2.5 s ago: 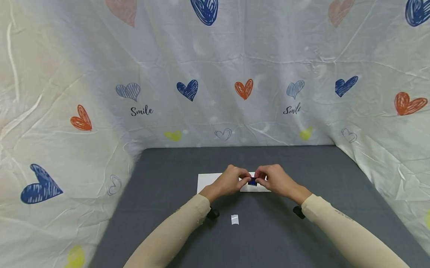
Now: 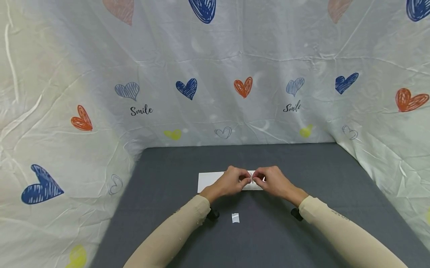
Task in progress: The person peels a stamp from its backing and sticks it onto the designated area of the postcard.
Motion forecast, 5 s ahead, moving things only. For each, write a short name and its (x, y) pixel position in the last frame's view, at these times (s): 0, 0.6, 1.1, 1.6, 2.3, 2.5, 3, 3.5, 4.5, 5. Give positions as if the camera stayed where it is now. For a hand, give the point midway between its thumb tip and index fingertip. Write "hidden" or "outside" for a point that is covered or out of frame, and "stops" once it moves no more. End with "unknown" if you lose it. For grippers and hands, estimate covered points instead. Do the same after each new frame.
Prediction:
small white stamp backing paper: (253, 179) (256, 177) (259, 183) (255, 198) (252, 215) stops
right hand: (239, 178) (245, 175) (249, 181) (246, 194) (242, 208) (241, 208) (241, 195) (242, 182) (242, 181) (244, 179)

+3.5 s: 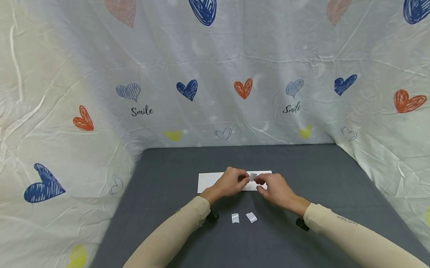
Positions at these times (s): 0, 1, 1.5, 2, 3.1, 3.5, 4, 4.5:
blue postage stamp: (253, 177) (254, 184) (254, 184) (260, 174) (269, 170) (270, 173) stops
left hand: (236, 178) (237, 183) (239, 178) (245, 170) (253, 166) (253, 168) (252, 169) (251, 171)
right hand: (242, 182) (242, 182) (244, 180) (250, 169) (258, 165) (258, 167) stops

